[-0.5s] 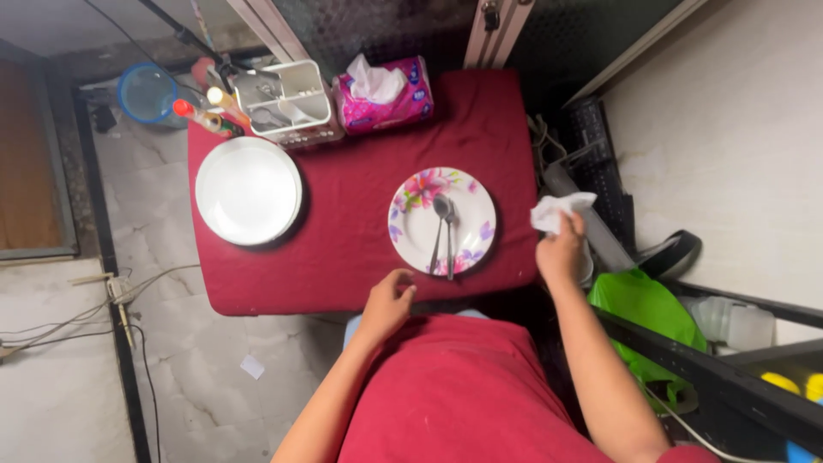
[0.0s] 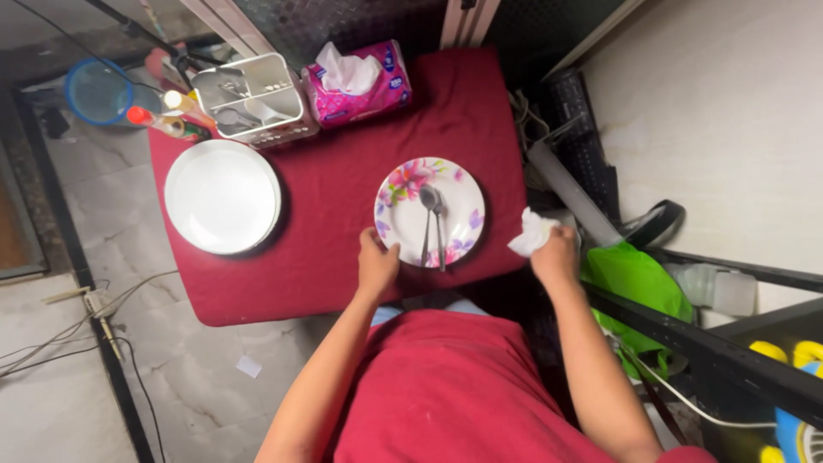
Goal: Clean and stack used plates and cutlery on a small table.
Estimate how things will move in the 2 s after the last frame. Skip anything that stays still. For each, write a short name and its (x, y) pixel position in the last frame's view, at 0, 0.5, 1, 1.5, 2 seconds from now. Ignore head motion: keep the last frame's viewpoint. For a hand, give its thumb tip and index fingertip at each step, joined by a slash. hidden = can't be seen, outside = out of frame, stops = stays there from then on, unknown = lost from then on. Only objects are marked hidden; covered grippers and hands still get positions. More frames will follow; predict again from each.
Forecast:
floral plate with spoon and fork: (430, 212) (415, 212) (346, 229) (353, 236) (337, 234)
crumpled white tissue: (532, 233) (490, 213) (514, 191) (538, 168) (407, 252)
left hand: (395, 243)/(374, 228) (380, 239)/(380, 234) (318, 270)/(317, 263) (327, 272)/(329, 269) (315, 274)/(315, 270)
right hand: (527, 242)/(541, 233) (481, 263)/(483, 232) (377, 265)/(373, 247) (504, 196)/(523, 174) (403, 296)/(400, 274)

